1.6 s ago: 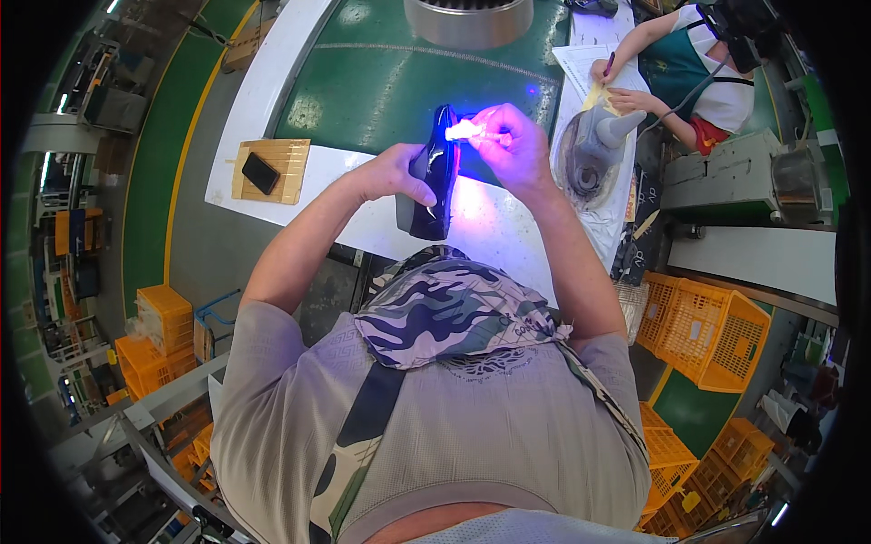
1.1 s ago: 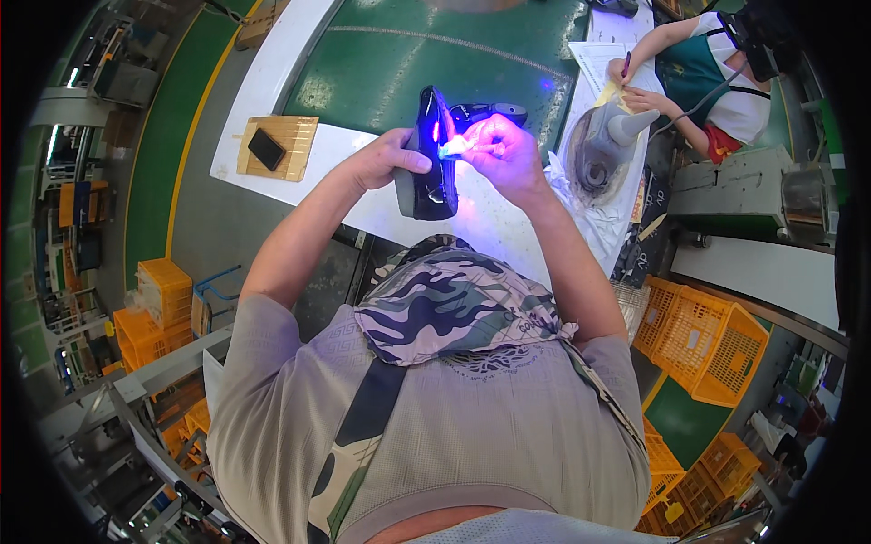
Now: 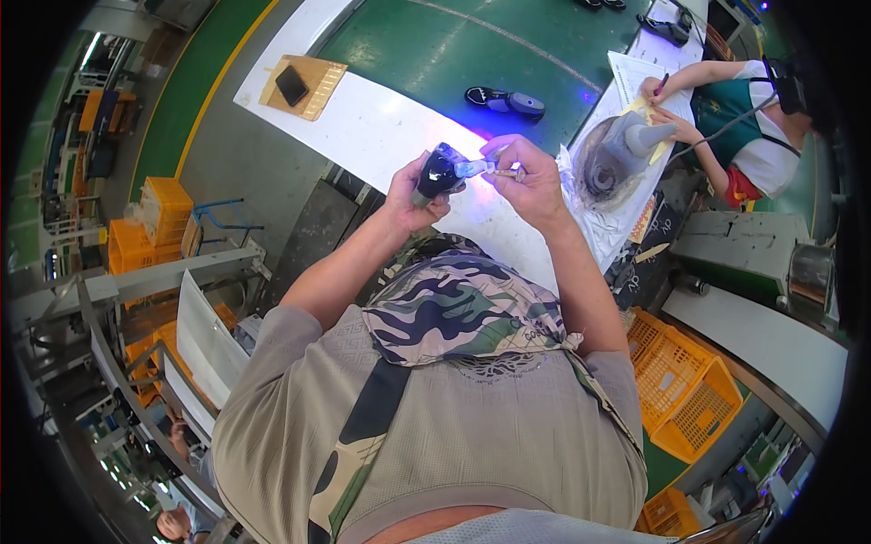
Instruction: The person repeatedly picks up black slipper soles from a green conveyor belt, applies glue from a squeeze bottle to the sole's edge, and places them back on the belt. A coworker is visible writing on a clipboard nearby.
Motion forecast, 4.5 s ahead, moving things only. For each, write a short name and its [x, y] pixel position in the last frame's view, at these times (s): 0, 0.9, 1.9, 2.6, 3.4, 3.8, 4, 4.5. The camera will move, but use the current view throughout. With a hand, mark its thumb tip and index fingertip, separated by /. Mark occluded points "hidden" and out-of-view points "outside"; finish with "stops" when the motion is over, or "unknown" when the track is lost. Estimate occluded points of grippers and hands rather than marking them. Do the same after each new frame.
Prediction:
small glue brush: [483, 169] [369, 159] [340, 180] [521, 196] [553, 241] [551, 181] [526, 126] [455, 82]
glossy black shoe: [440, 173] [308, 173] hidden hidden hidden hidden hidden hidden
glossy black shoe: [505, 102] [505, 102] [505, 102] [505, 102] [504, 102] [437, 58] [407, 94] [389, 119]
left hand: [425, 154]/[455, 162] [291, 177]/[305, 157] [86, 387]/[86, 389] [444, 127]/[433, 134] [496, 97]/[502, 97] [437, 87]/[453, 59] [424, 109]/[424, 69] [400, 111]/[403, 85]
right hand: [490, 177]/[504, 174] [377, 150]/[381, 139] [342, 171]/[348, 165] [529, 191]/[537, 195] [565, 240]/[566, 248] [558, 179]/[566, 188] [525, 127]/[540, 131] [457, 81]/[472, 88]

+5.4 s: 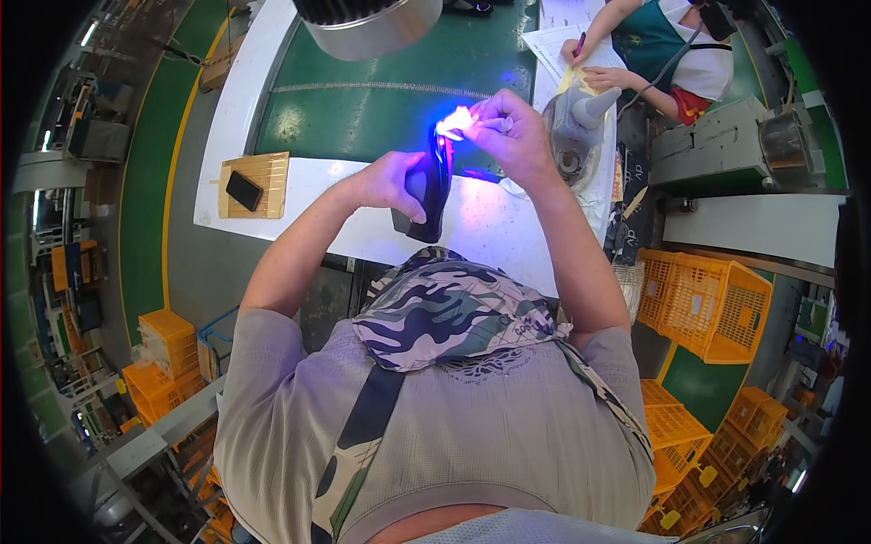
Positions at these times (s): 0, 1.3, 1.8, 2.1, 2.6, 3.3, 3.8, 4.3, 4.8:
small glue brush: [467, 124] [471, 198] [487, 197] [470, 188] [437, 222] [338, 277] [315, 302] [348, 281] [448, 248]
glossy black shoe: [430, 184] [431, 202] [426, 204] [424, 212] [374, 232] [287, 412] [334, 533] hidden hidden
left hand: [419, 221]/[442, 176] [418, 184]/[440, 181] [402, 197]/[436, 183] [394, 208]/[428, 198] [361, 245]/[367, 217] [282, 421]/[280, 416] [324, 535]/[330, 531] [273, 452]/[266, 461] [360, 280]/[345, 261]
right hand: [470, 130]/[484, 123] [476, 204]/[487, 192] [491, 203]/[503, 194] [473, 194]/[480, 185] [444, 218]/[446, 203] [333, 267]/[335, 260] [316, 299]/[317, 292] [346, 275]/[355, 269] [452, 241]/[462, 241]

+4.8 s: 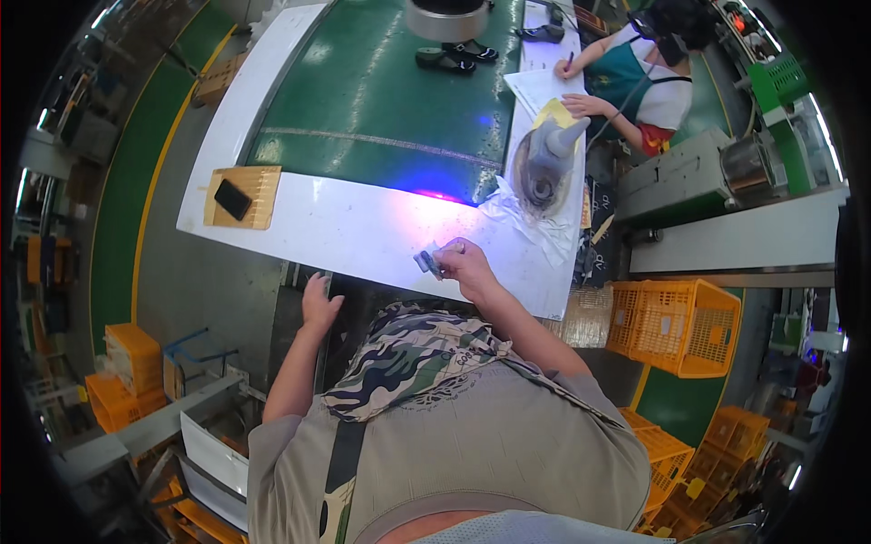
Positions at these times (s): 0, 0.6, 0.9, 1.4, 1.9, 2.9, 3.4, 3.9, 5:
small glue brush: [431, 260] [478, 263] [487, 268] [501, 268] stops
left hand: [339, 298]/[325, 278] [363, 282]/[354, 250] [365, 277]/[354, 250] [345, 248]/[340, 251] [339, 238]/[338, 248] stops
right hand: [435, 253]/[444, 254] [483, 257]/[490, 258] [492, 261]/[498, 262] [510, 262]/[512, 266] stops

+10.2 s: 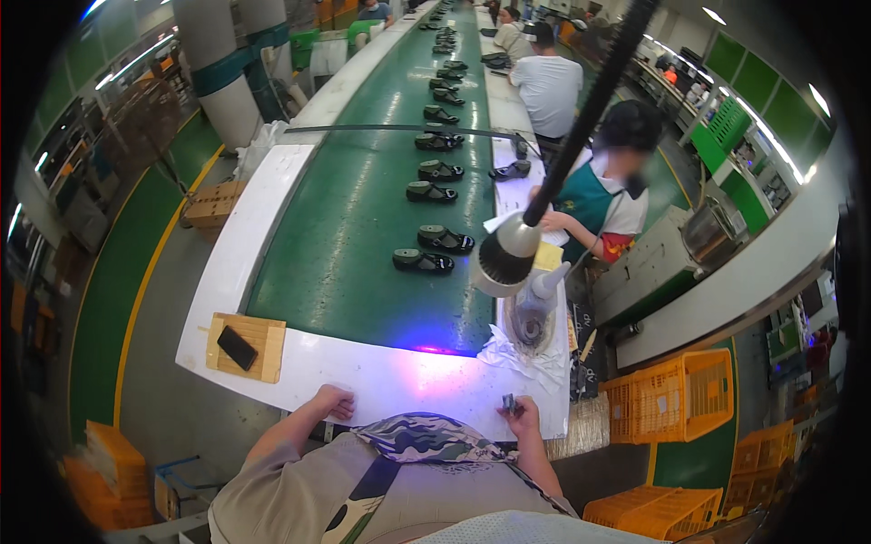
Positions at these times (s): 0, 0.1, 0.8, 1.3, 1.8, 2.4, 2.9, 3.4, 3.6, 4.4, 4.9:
small glue brush: [509, 404] [513, 405] [513, 404] [512, 403] [522, 386] [539, 331] [531, 330] [537, 337] [539, 347] [542, 340] [503, 316]
glossy black shoe: [423, 261] [423, 261] [423, 261] [423, 261] [423, 261] [423, 261] [423, 261] [423, 261] [472, 270] [466, 280] [548, 345]
left hand: [353, 395]/[351, 403] [354, 395]/[352, 403] [356, 395]/[354, 402] [357, 393]/[353, 401] [347, 396]/[342, 404] [345, 395]/[342, 403] [349, 395]/[345, 400] [403, 319]/[399, 292] [412, 292]/[423, 270] [410, 305]/[407, 299] [440, 348]/[437, 323]
right hand: [520, 400]/[520, 402] [520, 400]/[520, 401] [522, 397]/[518, 398] [520, 397]/[517, 398] [533, 381]/[532, 383] [540, 334]/[542, 330] [535, 332]/[535, 329] [537, 341]/[540, 340] [539, 346]/[544, 349] [540, 342]/[544, 345] [508, 318]/[511, 313]

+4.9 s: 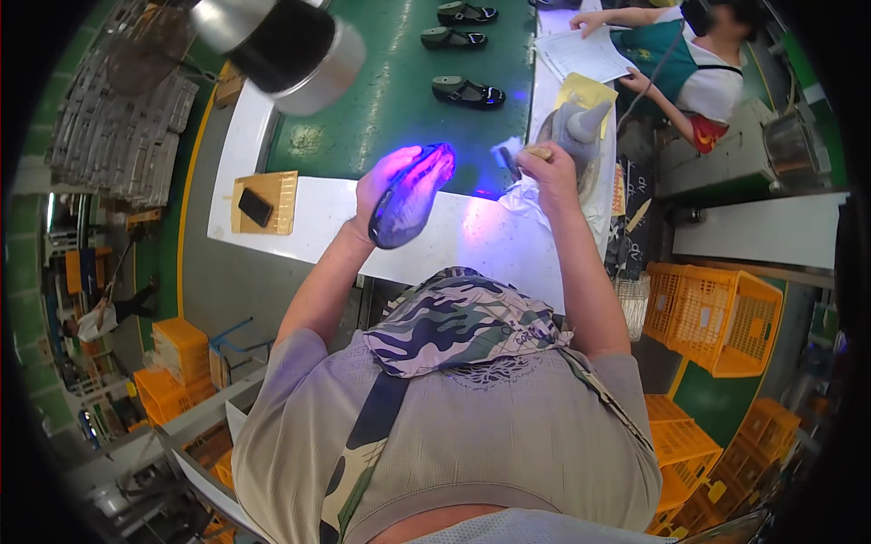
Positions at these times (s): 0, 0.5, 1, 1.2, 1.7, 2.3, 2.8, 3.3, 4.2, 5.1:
small glue brush: [517, 154] [421, 151] [441, 158] [454, 152] [464, 143] [437, 167] [436, 205] [454, 226] [400, 250] [320, 305]
glossy black shoe: [411, 196] [378, 239] [404, 204] [419, 192] [424, 212] [406, 226] [405, 224] [422, 248] [367, 284] [178, 499]
left hand: [427, 187]/[416, 157] [386, 214]/[370, 194] [405, 197]/[398, 168] [413, 198]/[414, 164] [419, 243]/[426, 204] [408, 240]/[420, 209] [403, 217]/[419, 202] [412, 223]/[435, 224] [360, 270]/[382, 260] [175, 510]/[165, 508]
right hand: [522, 156]/[529, 152] [421, 153]/[428, 143] [443, 164]/[449, 151] [457, 159]/[465, 149] [465, 148]/[476, 142] [441, 171]/[452, 164] [438, 208]/[447, 198] [457, 232]/[464, 219] [415, 243]/[421, 232] [325, 306]/[321, 295]

